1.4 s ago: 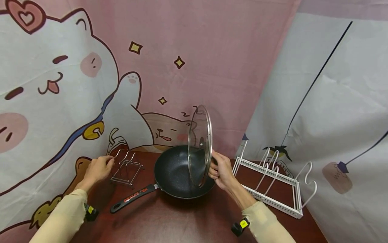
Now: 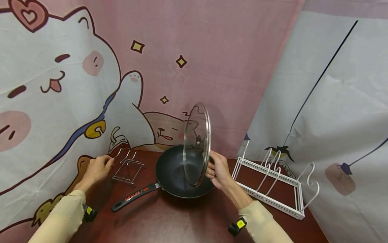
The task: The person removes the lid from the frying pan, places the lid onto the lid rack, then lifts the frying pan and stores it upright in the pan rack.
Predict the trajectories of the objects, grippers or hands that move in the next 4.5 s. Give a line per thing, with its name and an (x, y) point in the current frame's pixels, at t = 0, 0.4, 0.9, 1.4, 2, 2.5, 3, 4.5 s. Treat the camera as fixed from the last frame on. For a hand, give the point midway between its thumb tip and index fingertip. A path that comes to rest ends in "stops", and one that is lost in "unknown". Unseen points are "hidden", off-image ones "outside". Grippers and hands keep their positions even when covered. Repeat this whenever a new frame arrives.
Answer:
glass pan lid with black handle: (198, 144) (195, 142) (191, 140) (188, 138) (184, 138) (181, 138) (176, 138) (162, 138)
right hand: (210, 153) (207, 152) (203, 150) (200, 149) (195, 150) (192, 150) (189, 150) (175, 149)

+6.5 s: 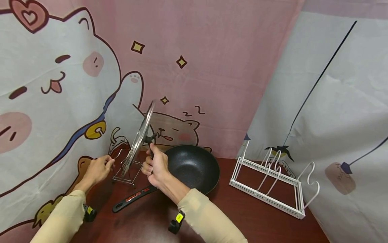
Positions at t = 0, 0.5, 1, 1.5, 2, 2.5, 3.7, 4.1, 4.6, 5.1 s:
glass pan lid with black handle: (139, 138) (137, 140) (133, 142) (133, 142) (131, 143) (131, 144) (129, 145) stops
right hand: (152, 148) (150, 150) (148, 151) (147, 150) (145, 151) (144, 152) stops

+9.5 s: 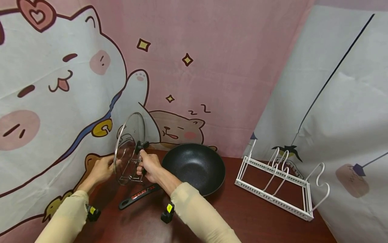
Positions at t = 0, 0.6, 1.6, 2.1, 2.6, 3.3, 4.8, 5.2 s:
right hand: (143, 155) (143, 156) (143, 156) (145, 154) (149, 153) (158, 153) (170, 168) (173, 172)

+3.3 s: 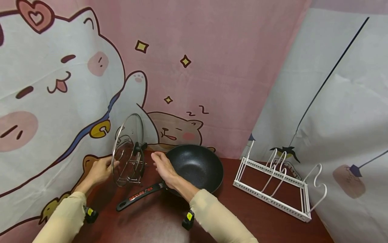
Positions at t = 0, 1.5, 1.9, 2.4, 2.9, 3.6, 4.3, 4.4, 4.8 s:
right hand: (156, 154) (168, 169) (171, 173) (182, 176) (193, 177) (207, 179) (219, 183) stops

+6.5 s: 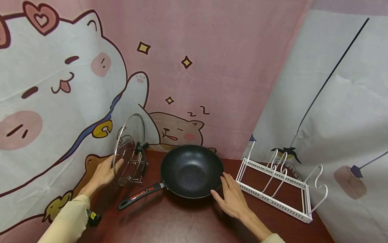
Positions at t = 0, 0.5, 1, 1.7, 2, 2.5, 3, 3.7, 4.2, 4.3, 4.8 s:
left hand: (123, 158) (122, 158) (118, 158) (111, 154) (109, 151) (110, 147) (114, 145) (124, 146) (143, 154) (146, 157) (159, 172)

